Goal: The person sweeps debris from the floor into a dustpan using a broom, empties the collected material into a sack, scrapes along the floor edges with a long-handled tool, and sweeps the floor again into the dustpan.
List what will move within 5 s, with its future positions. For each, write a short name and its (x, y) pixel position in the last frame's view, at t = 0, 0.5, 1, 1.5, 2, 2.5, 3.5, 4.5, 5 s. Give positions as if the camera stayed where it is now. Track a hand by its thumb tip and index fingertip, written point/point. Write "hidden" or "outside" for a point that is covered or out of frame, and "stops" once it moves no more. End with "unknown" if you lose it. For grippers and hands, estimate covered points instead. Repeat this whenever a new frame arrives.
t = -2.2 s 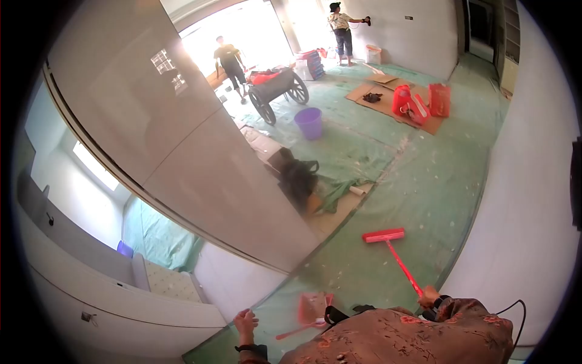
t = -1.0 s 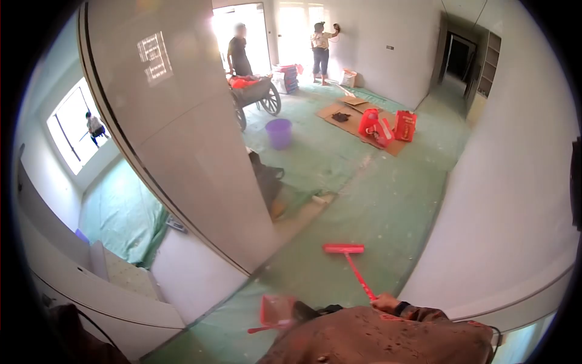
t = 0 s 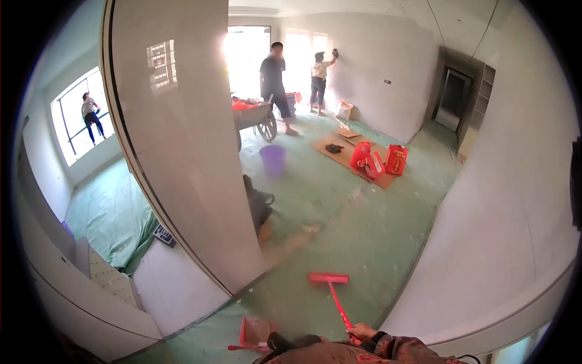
red broom: (334, 293) (334, 294) (334, 294) (335, 293) hidden hidden (319, 301) stops
left hand: (281, 339)/(273, 301) (281, 336)/(275, 304) (275, 332)/(272, 302) (233, 360)/(226, 311) unknown

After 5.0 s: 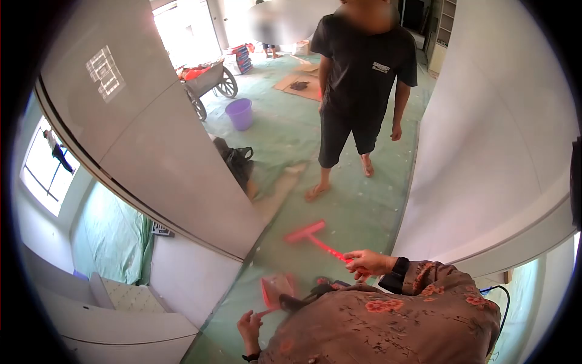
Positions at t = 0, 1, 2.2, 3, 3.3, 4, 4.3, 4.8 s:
red broom: (322, 246) (336, 247) (364, 220) (347, 172) (337, 215) (316, 226) (303, 276) (306, 276)
left hand: (254, 313)/(253, 309) (264, 322)/(264, 320) (285, 325)/(286, 325) (302, 334)/(303, 335) (298, 329)/(299, 328) (273, 340)/(269, 340) (270, 327)/(261, 326) (270, 312)/(260, 312)
right hand: (350, 263)/(344, 257) (368, 227)/(372, 220) (404, 210)/(407, 209) (367, 187)/(369, 188) (383, 226)/(380, 222) (349, 240)/(349, 237) (356, 292)/(349, 281) (349, 287)/(349, 285)

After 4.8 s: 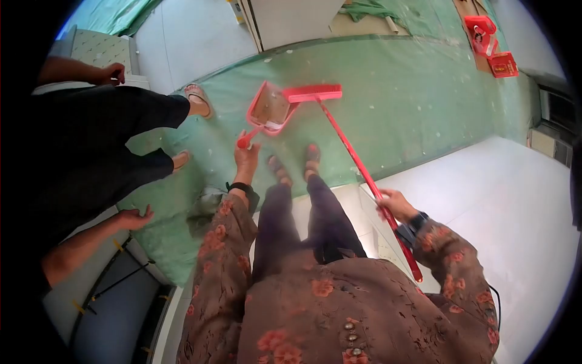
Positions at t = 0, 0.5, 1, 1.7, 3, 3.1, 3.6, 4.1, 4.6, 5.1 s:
red broom: (344, 139) (345, 78) (329, 132) (309, 157) (331, 168) (330, 166) (313, 153) (330, 191) (310, 189) (322, 198)
red long-handled dustpan: (271, 110) (274, 113) (272, 117) (270, 128) (268, 146) (275, 144) (265, 163) (260, 186) (246, 181) (244, 188)
left hand: (259, 141)/(247, 131) (254, 129)/(252, 129) (257, 128)/(255, 128) (256, 146)/(253, 143) (192, 210)/(191, 207) (200, 204)/(198, 200) (222, 235)/(219, 232) (219, 273)/(217, 270) (215, 284)/(212, 282) (216, 287)/(214, 286)
right hand: (378, 203)/(375, 196) (366, 125)/(365, 119) (374, 189)/(371, 176) (346, 216)/(340, 205) (361, 250)/(360, 232) (362, 241)/(361, 225) (345, 198)/(346, 190) (372, 245)/(371, 234) (349, 227)/(354, 224) (375, 220)/(374, 214)

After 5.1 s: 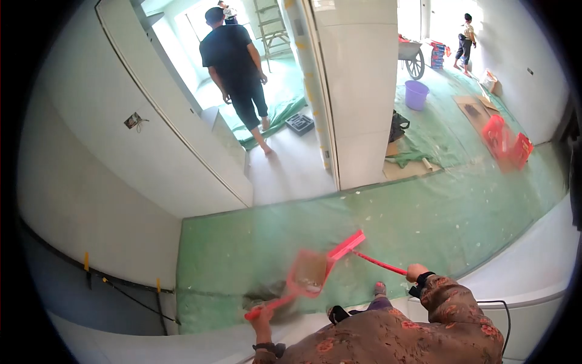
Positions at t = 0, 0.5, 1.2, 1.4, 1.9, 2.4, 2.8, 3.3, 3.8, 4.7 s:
red broom: (369, 259) (385, 255) (383, 267) (387, 275) (411, 253) (384, 253) (406, 245) (405, 233) (392, 238) (391, 240)
red long-handled dustpan: (309, 274) (330, 270) (328, 271) (328, 274) (330, 275) (335, 272) (339, 267) (341, 246) (311, 227) (305, 211)
left hand: (264, 304)/(262, 304) (282, 306)/(279, 307) (279, 314)/(278, 314) (277, 318)/(275, 317) (287, 319)/(284, 319) (282, 320)/(281, 320) (291, 305)/(289, 305) (294, 281)/(292, 282) (273, 247)/(272, 247) (269, 221)/(269, 221)
right hand: (410, 275)/(410, 274) (425, 272)/(424, 272) (430, 269)/(433, 269) (422, 271)/(425, 271) (447, 244)/(450, 243) (416, 252)/(419, 252) (440, 245)/(444, 245) (449, 245)/(454, 245) (432, 261)/(436, 260) (427, 275)/(432, 275)

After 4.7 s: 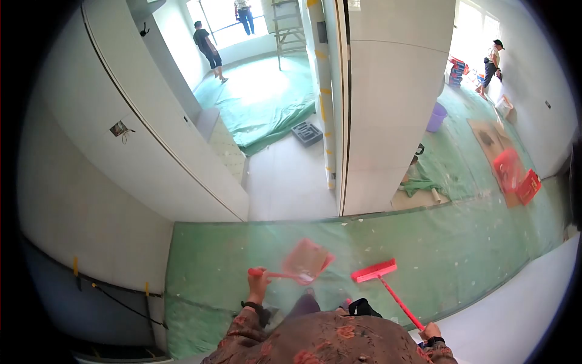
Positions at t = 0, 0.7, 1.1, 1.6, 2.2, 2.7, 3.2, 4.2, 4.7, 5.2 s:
red broom: (391, 291) (377, 295) (374, 303) (390, 316) (418, 319) (400, 318) (359, 320) (363, 294) (356, 322) (328, 316)
red long-handled dustpan: (306, 262) (301, 243) (291, 239) (330, 265) (356, 282) (351, 280) (341, 274) (336, 268) (341, 275) (343, 280)
left hand: (266, 269)/(265, 268) (260, 241)/(259, 241) (259, 233)/(258, 233) (285, 235)/(283, 236) (318, 252)/(316, 251) (319, 252)/(319, 250) (312, 246)/(313, 244) (313, 246)/(313, 244) (320, 254)/(320, 253) (331, 272)/(331, 270)
right hand: (420, 331)/(425, 330) (396, 339)/(402, 342) (379, 341)/(386, 345) (363, 354)/(360, 356) (393, 340)/(392, 342) (368, 346)/(367, 346) (323, 348)/(323, 349) (331, 329)/(335, 329) (318, 360)/(327, 361) (286, 342)/(294, 344)

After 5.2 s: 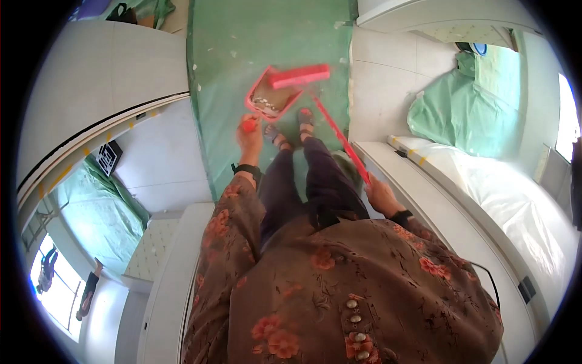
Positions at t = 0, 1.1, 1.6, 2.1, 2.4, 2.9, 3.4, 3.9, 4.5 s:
red broom: (329, 119) (336, 113) (297, 150) (297, 165) (267, 175) (325, 120) (402, 149) (409, 143) (389, 133)
red long-handled dustpan: (272, 97) (269, 99) (252, 116) (236, 133) (238, 140) (263, 141) (288, 148) (311, 150) (338, 180)
left hand: (259, 116)/(255, 116) (244, 135)/(240, 130) (233, 146)/(230, 142) (218, 159)/(215, 155) (221, 163)/(218, 159) (212, 168)/(212, 163) (227, 171)/(227, 167) (250, 171)/(249, 167) (255, 204)/(258, 198)
right hand: (368, 184)/(371, 170) (385, 189)/(382, 183) (338, 208)/(334, 196) (316, 237)/(315, 226) (306, 245)/(306, 231) (364, 180)/(365, 174) (429, 176)/(427, 177) (439, 176)/(437, 174) (333, 201)/(334, 198)

